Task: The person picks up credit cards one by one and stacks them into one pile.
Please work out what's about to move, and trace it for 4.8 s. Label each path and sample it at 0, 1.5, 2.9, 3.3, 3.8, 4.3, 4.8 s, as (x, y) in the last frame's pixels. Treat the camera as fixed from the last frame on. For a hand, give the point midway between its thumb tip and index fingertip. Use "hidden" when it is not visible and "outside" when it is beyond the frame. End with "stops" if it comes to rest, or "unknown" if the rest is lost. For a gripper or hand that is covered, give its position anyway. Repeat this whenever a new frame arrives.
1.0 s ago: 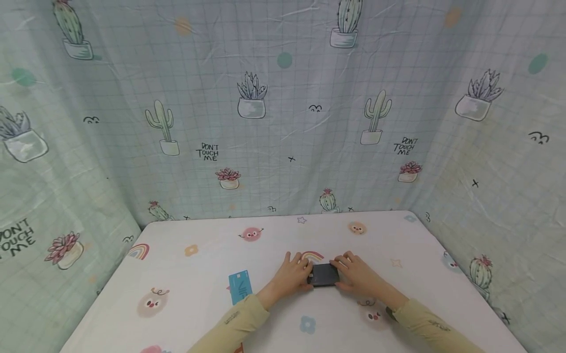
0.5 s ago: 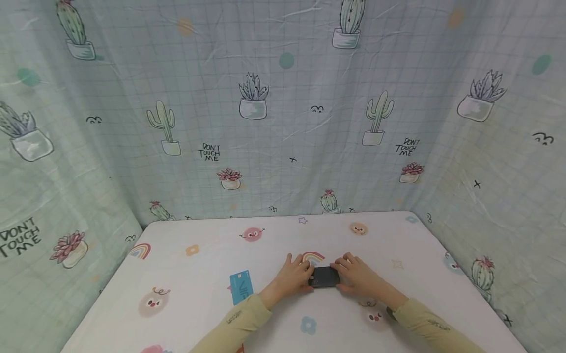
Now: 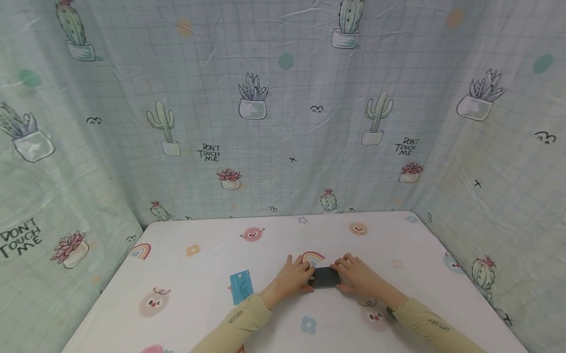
left hand: (312, 281) (311, 282) (289, 294) (271, 306) (251, 308) (234, 290) (233, 282)
right hand: (332, 278) (332, 280) (315, 283) (304, 287) (292, 290) (273, 293) (256, 294)

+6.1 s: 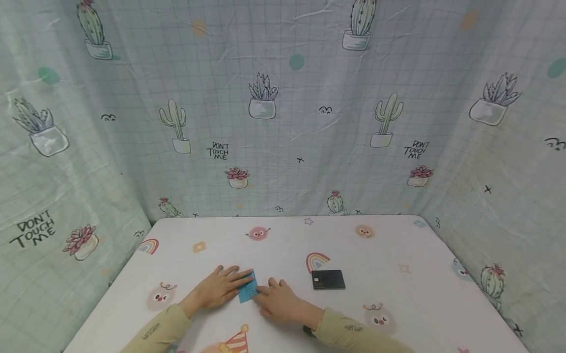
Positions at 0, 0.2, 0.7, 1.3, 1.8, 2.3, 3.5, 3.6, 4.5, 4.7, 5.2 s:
blue credit card: (248, 286) (248, 287) (255, 290) (255, 290) (255, 291) (256, 290) (255, 291) (256, 290) (262, 292) (264, 292) (275, 292)
left hand: (244, 285) (245, 287) (244, 293) (246, 293) (248, 292) (249, 292) (247, 291) (247, 291) (255, 293) (258, 295) (265, 297)
right hand: (254, 306) (257, 305) (263, 297) (263, 293) (263, 293) (264, 292) (261, 292) (261, 293) (267, 294) (271, 295) (280, 292)

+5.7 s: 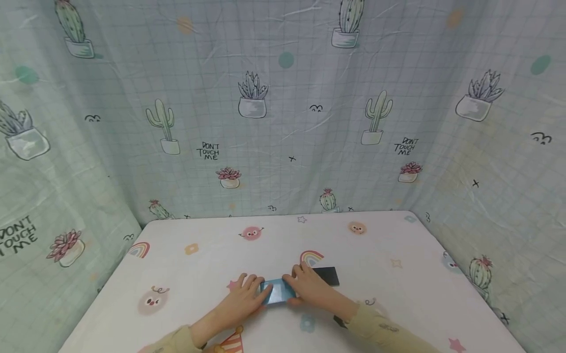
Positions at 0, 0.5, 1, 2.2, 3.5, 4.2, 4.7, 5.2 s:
blue credit card: (278, 290) (289, 289) (299, 284) (321, 276) stops
left hand: (266, 297) (277, 297) (287, 292) (310, 281) stops
right hand: (283, 291) (294, 288) (304, 284) (329, 277) stops

